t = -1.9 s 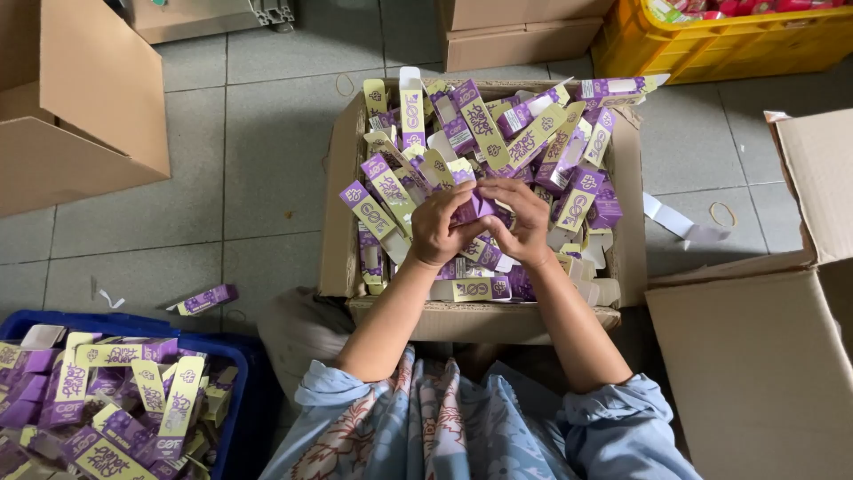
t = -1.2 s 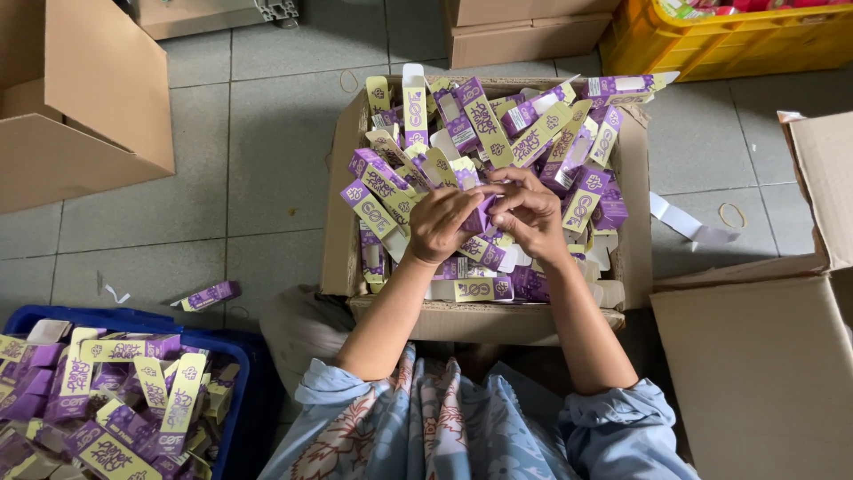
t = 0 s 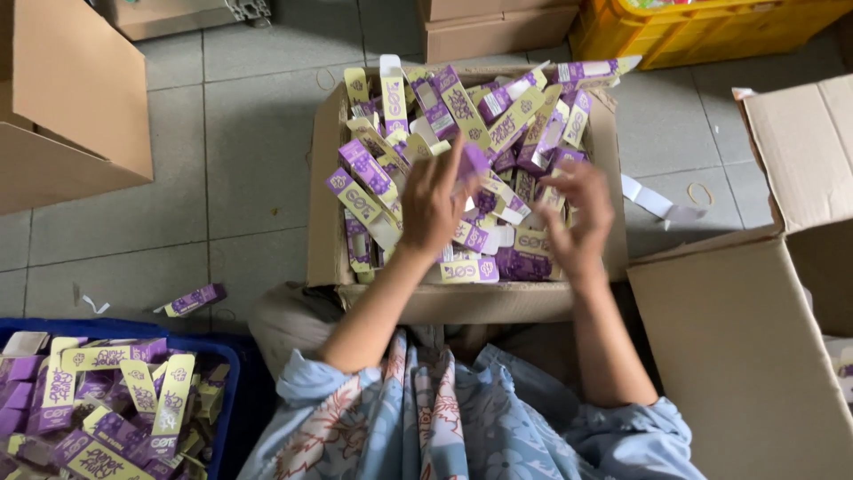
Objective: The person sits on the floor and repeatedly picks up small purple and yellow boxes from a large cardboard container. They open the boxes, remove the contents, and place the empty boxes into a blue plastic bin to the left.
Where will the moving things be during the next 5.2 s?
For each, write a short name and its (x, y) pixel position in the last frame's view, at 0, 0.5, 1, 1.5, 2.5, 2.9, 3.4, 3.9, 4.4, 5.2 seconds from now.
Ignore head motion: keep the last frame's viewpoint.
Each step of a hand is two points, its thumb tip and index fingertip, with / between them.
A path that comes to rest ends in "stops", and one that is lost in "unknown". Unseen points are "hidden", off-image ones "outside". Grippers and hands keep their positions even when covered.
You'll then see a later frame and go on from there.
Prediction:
purple and yellow small box: (469, 165) (476, 152) (475, 189) stops
purple and yellow small box: hidden hidden (597, 225) (467, 220) (477, 209) (479, 233) (479, 248) (486, 266) stops
left hand: (476, 164)/(468, 129) (492, 160)/(470, 117) (441, 238)/(437, 216) (499, 237)/(498, 210) (515, 227)/(481, 183) (490, 250)/(480, 205) (489, 263)/(470, 220) (501, 275)/(476, 230) (507, 293)/(478, 232) (500, 284)/(483, 270)
right hand: (534, 194)/(547, 177) (528, 245)/(545, 227) (613, 227)/(611, 211) (461, 274)/(476, 206) (476, 236)/(474, 198) (497, 237)/(498, 187) (490, 244)/(499, 224) (495, 261)/(505, 255) (504, 267)/(509, 262) (493, 281)/(489, 266)

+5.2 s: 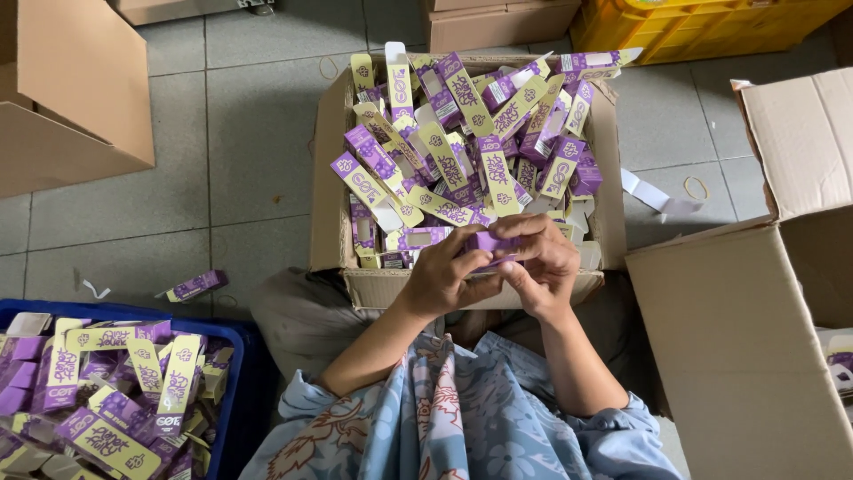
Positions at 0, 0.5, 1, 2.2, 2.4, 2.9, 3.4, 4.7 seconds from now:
purple and yellow small box: (490, 248) (487, 243) (484, 240) (482, 245) (481, 244) (485, 250) (489, 255) (463, 241)
left hand: (504, 272)/(489, 257) (507, 267)/(487, 240) (491, 257)/(481, 237) (497, 267)/(486, 251) (496, 262)/(481, 244) (496, 262)/(484, 235) (495, 266)/(486, 229) (448, 201)/(468, 196)
right hand: (500, 267)/(497, 253) (502, 247)/(514, 242) (491, 247)/(500, 228) (500, 242)/(506, 232) (509, 241)/(493, 239) (498, 256)/(505, 236) (497, 269)/(496, 254) (526, 237)/(510, 202)

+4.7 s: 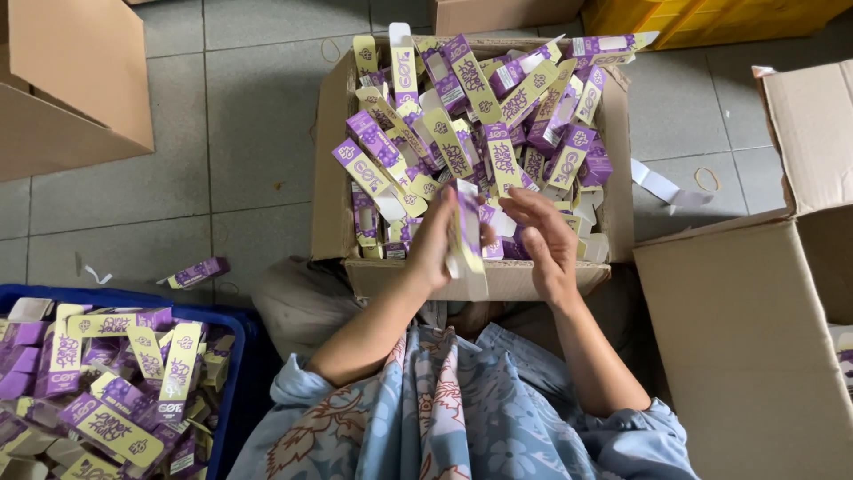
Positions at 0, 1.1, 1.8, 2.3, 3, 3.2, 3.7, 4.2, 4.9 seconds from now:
purple and yellow small box: (465, 232) (492, 207) (481, 236) (503, 252) (502, 247) (497, 226) (558, 121) (516, 144) (516, 144)
purple and yellow small box: hidden hidden hidden (554, 226) (554, 226) (554, 226) (554, 226) (545, 216) (444, 136)
left hand: (450, 191)/(471, 186) (484, 216)/(465, 194) (483, 258)/(473, 243) (501, 272)/(507, 271) (499, 269)/(512, 277) (486, 267)/(500, 271) (470, 285)/(471, 266) (459, 275)/(464, 263) (490, 138)/(484, 128)
right hand: (529, 228)/(513, 192) (517, 239)/(526, 203) (563, 236)/(556, 216) (524, 249)/(520, 244) (526, 243)/(501, 243) (519, 237)/(501, 250) (554, 128)/(556, 116) (563, 216)/(559, 208) (454, 178)/(455, 162)

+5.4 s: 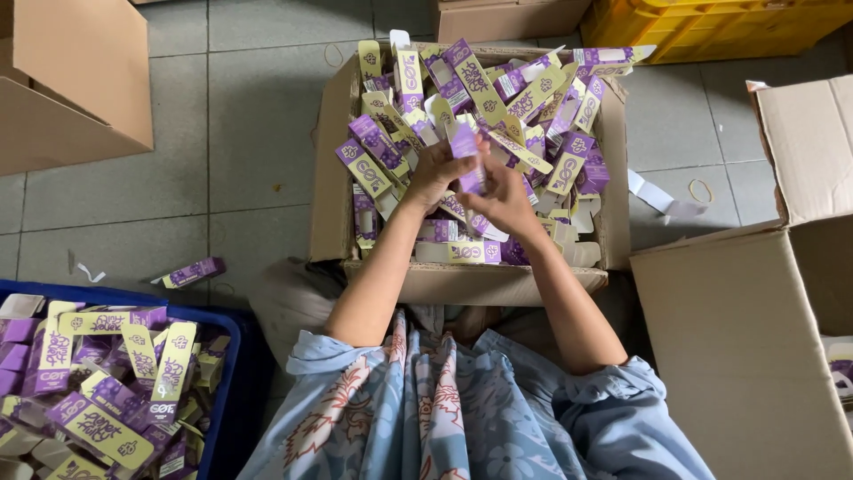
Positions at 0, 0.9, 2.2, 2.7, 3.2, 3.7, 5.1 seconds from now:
purple and yellow small box: (464, 152) (467, 150) (473, 187) (471, 199) (474, 204) (478, 211) (490, 232)
left hand: (487, 152)/(477, 148) (484, 170)/(473, 156) (498, 209)/(473, 139) (495, 217)/(487, 165) (495, 217)/(484, 170) (500, 232)/(489, 180) (505, 240)/(491, 227)
right hand: (459, 199)/(465, 180) (460, 200)/(475, 155) (483, 176)/(491, 146) (485, 176)/(485, 176) (491, 188)/(489, 171) (492, 197)/(501, 174) (499, 248)/(508, 224)

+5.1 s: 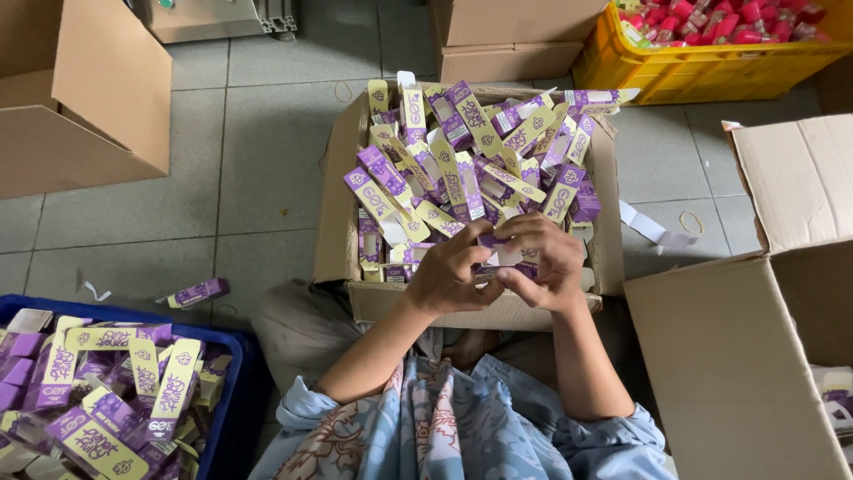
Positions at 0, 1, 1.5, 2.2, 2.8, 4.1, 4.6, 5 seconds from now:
left hand: (503, 266)/(489, 252) (503, 279)/(486, 263) (511, 278)/(479, 264) (506, 273)/(509, 271) (507, 279)/(500, 267) (482, 245)/(490, 223) (492, 254)/(494, 220) (499, 250)/(496, 223)
right hand: (497, 272)/(505, 250) (486, 282)/(497, 262) (503, 281)/(516, 274) (500, 282)/(513, 266) (505, 281)/(507, 267) (493, 258)/(491, 243) (486, 267)/(491, 249) (498, 261)/(501, 258)

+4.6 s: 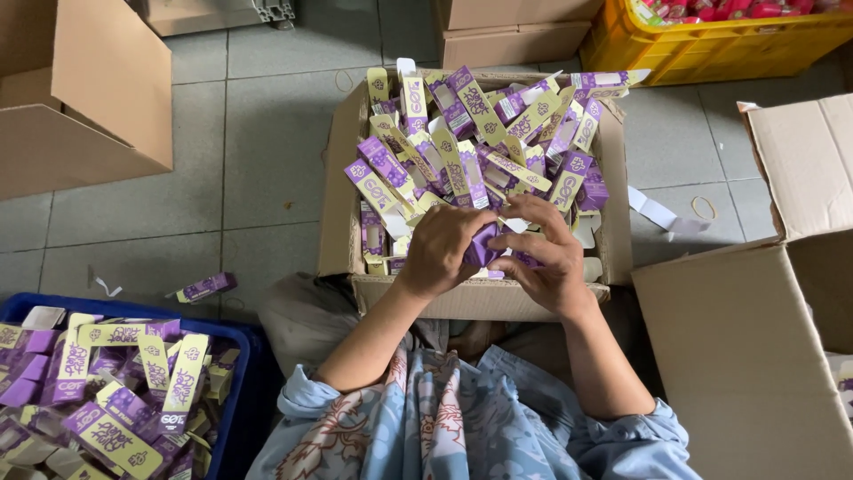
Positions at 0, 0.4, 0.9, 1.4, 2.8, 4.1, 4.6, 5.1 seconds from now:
purple and yellow small box: hidden hidden hidden hidden hidden (503, 231) (471, 195) (469, 181)
left hand: (492, 248)/(493, 213) (499, 244)/(496, 216) (502, 242)/(495, 216) (498, 231)/(485, 204) (438, 235)/(431, 223) (479, 231)/(510, 235) (503, 222)/(479, 210) (470, 205)/(461, 225)
right hand: (485, 261)/(490, 243) (497, 255)/(500, 252) (495, 248)/(505, 242) (472, 262)/(483, 226) (492, 256)/(510, 233) (529, 180)/(528, 183) (457, 203)/(463, 174) (463, 181)/(470, 190)

